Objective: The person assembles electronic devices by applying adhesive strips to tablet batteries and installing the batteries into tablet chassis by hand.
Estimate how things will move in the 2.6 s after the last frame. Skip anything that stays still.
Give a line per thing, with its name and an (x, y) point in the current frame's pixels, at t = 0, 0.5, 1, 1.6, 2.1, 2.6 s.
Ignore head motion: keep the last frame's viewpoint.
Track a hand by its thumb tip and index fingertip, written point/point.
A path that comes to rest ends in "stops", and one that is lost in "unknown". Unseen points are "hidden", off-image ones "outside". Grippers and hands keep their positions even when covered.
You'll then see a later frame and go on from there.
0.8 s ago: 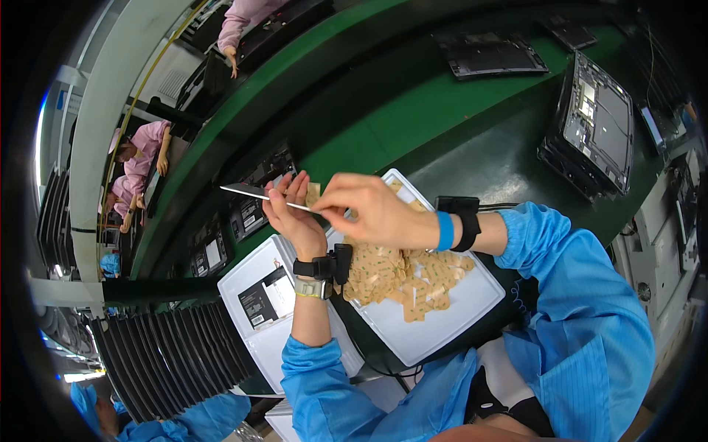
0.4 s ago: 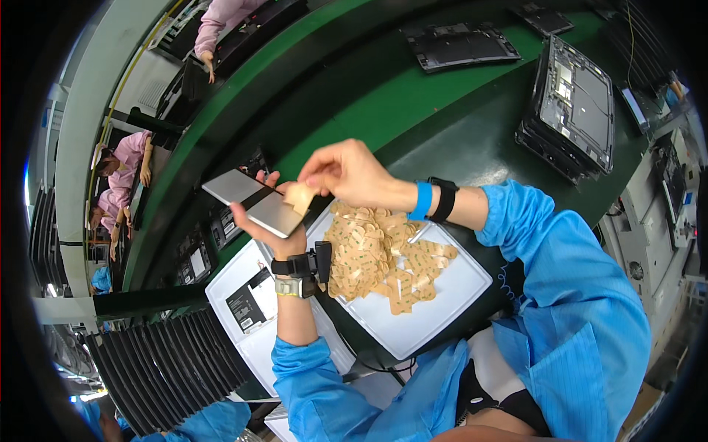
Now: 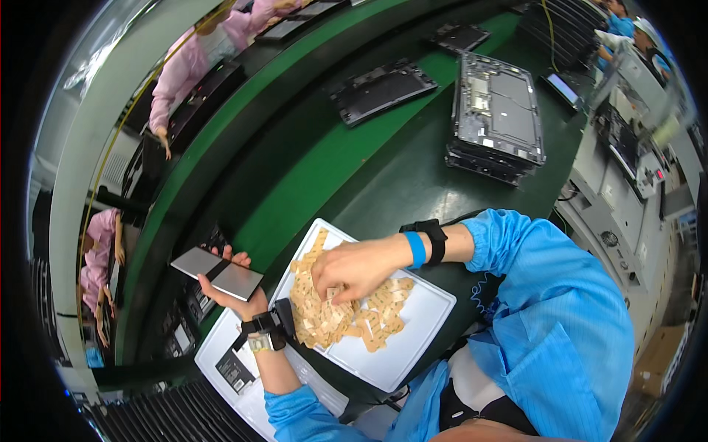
flat tablet battery: (217, 273) (221, 268) (225, 263) (226, 200) (311, 123) (331, 128)
black tablet chassis: (383, 91) (370, 95) (329, 125) (305, 165) (312, 165) (306, 166)
left hand: (198, 276)/(216, 247) (205, 263)/(222, 242) (213, 259)/(223, 237) (250, 198)/(207, 182) (261, 161)/(228, 140) (307, 202)/(290, 183)
right hand: (329, 296)/(326, 295) (389, 84)/(405, 69) (361, 103)/(378, 90) (322, 114)/(328, 107) (331, 101)/(322, 82) (354, 103)/(343, 85)

